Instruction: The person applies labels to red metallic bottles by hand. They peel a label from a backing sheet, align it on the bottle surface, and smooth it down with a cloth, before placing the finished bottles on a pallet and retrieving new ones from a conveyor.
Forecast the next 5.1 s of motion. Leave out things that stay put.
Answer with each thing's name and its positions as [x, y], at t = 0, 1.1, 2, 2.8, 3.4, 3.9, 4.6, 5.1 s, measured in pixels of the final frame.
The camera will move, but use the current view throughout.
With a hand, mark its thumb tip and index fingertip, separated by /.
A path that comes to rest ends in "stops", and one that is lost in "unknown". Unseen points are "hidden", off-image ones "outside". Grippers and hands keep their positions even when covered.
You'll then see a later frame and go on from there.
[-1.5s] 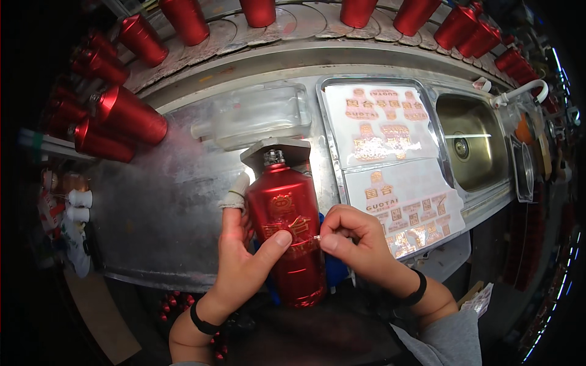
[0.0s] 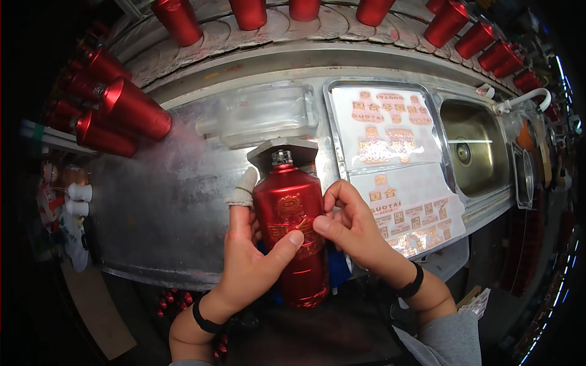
left hand: [299, 231]/[252, 172] [285, 232]/[252, 171] [297, 228]/[255, 172] [301, 230]/[254, 172] [295, 231]/[252, 172] stops
right hand: [314, 218]/[329, 210] [301, 232]/[328, 209] [308, 224]/[328, 211] [311, 219]/[327, 213] [320, 211]/[327, 213] [309, 226]/[327, 211] [304, 224]/[326, 212] [317, 220]/[328, 211]

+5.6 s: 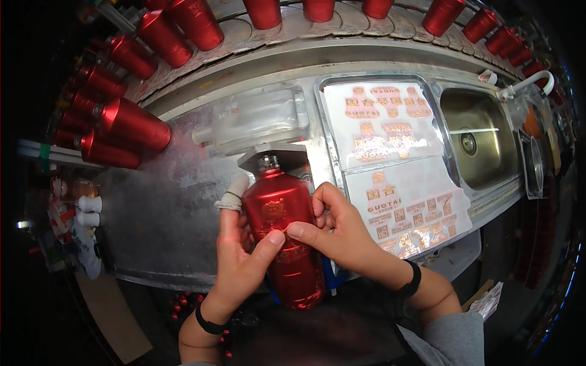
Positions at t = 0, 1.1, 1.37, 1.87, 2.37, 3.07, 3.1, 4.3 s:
left hand: [279, 231]/[244, 177] [273, 197]/[265, 169] [274, 240]/[260, 194] [275, 245]/[261, 192] [274, 224]/[259, 186] [272, 239]/[261, 191] [272, 239]/[261, 191] [265, 224]/[260, 188]
right hand: [294, 226]/[316, 215] [290, 200]/[317, 188] [306, 233]/[323, 204] [303, 249]/[326, 210] [296, 240]/[324, 207] [283, 232]/[319, 185] [282, 230]/[318, 184] [280, 225]/[320, 180]

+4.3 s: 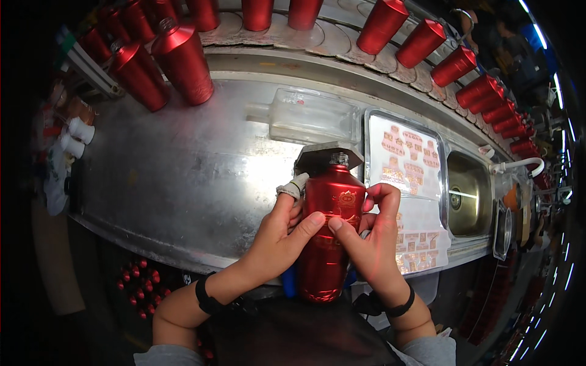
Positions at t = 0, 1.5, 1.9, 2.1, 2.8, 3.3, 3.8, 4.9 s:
left hand: [321, 214]/[310, 181] [317, 211]/[308, 176] [320, 214]/[312, 181] [330, 211]/[315, 178] [325, 248]/[305, 198] [330, 243]/[304, 195] [332, 245]/[306, 195] [321, 237]/[308, 194]
right hand: [333, 219]/[370, 191] [339, 203]/[368, 187] [347, 203]/[367, 187] [349, 215]/[367, 186] [340, 249]/[357, 206] [339, 249]/[352, 206] [339, 240]/[348, 207] [341, 240]/[351, 206]

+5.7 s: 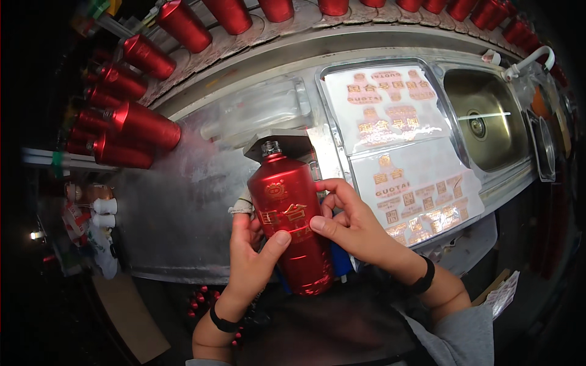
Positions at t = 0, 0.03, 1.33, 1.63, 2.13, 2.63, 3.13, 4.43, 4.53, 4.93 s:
small blue squeegee card: hidden hidden [343, 237] [337, 237] [348, 233] [333, 219] [344, 229] [342, 241] [347, 233] [340, 243]
left hand: [286, 231]/[259, 190] [286, 231]/[259, 190] [284, 235]/[267, 193] [284, 247]/[259, 202] [307, 266]/[294, 234] [298, 270]/[280, 229] [308, 247]/[297, 204] [293, 253]/[274, 209] stops
right hand: [313, 221]/[315, 190] [313, 222]/[315, 190] [331, 230]/[339, 217] [333, 228]/[342, 210] [341, 223]/[351, 208] [324, 210]/[332, 197] [336, 215]/[344, 203] [308, 207]/[324, 199] [309, 200]/[325, 197] [304, 213]/[322, 203]

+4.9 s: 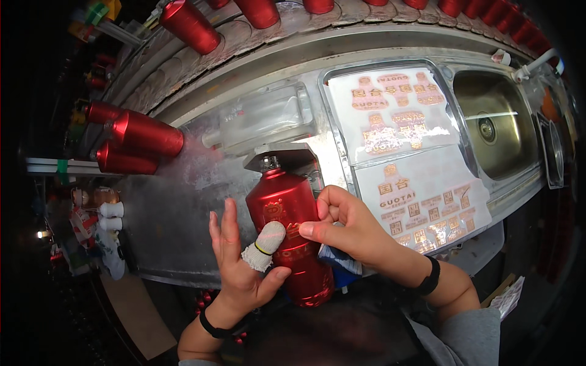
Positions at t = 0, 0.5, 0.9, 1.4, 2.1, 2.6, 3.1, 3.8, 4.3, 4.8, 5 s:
small blue squeegee card: [340, 259] [342, 258] [351, 252] [344, 231] [349, 239] [311, 238] [301, 276] [304, 262] [270, 240] [228, 234] [244, 287]
left hand: [290, 268]/[277, 227] [306, 264]/[295, 226] [310, 267]/[302, 237] [290, 246]/[282, 209] [287, 244]/[281, 213] [272, 255]/[268, 218] [280, 282]/[273, 245] [271, 259]/[269, 215] [259, 262]/[254, 224] [242, 266]/[237, 230] [241, 272]/[237, 239]
right hand: [304, 229]/[323, 218] [312, 233]/[321, 217] [328, 230]/[328, 221] [337, 233]/[343, 195] [342, 240]/[352, 213] [332, 258]/[311, 252] [312, 281]/[290, 275] [306, 268]/[296, 264] [286, 249]/[259, 240] [252, 263]/[229, 254] [267, 300]/[241, 290]

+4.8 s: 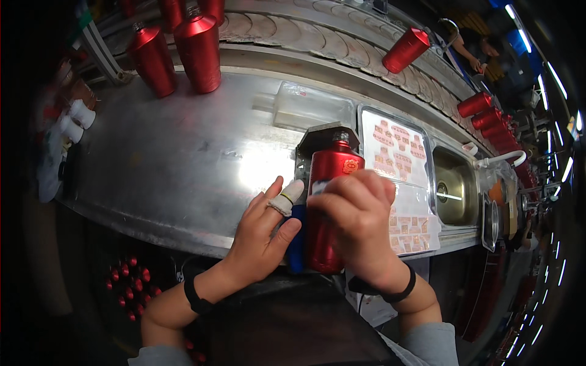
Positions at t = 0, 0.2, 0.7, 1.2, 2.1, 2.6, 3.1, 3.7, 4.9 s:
small blue squeegee card: [320, 188] [311, 240] [362, 240] [368, 226] hidden hidden [417, 274] [439, 254] hidden
small gold square decal: [423, 242] [423, 242] [423, 242] [423, 242] [423, 242] [423, 242] [422, 242] [443, 230] hidden
left hand: [297, 223]/[298, 189] [290, 229]/[290, 198] [324, 229]/[324, 193] [349, 224]/[346, 193] [303, 234]/[293, 196] [308, 231]/[298, 195] [303, 231]/[296, 199] [300, 230]/[294, 199] [330, 236]/[311, 183]
right hand: [329, 218]/[319, 205] [327, 255]/[316, 241] [360, 242]/[366, 234] [368, 215]/[375, 211] [411, 224]/[413, 222] [427, 251]/[431, 252] [423, 246]/[420, 254] [447, 230]/[448, 234] [382, 250]/[390, 240]

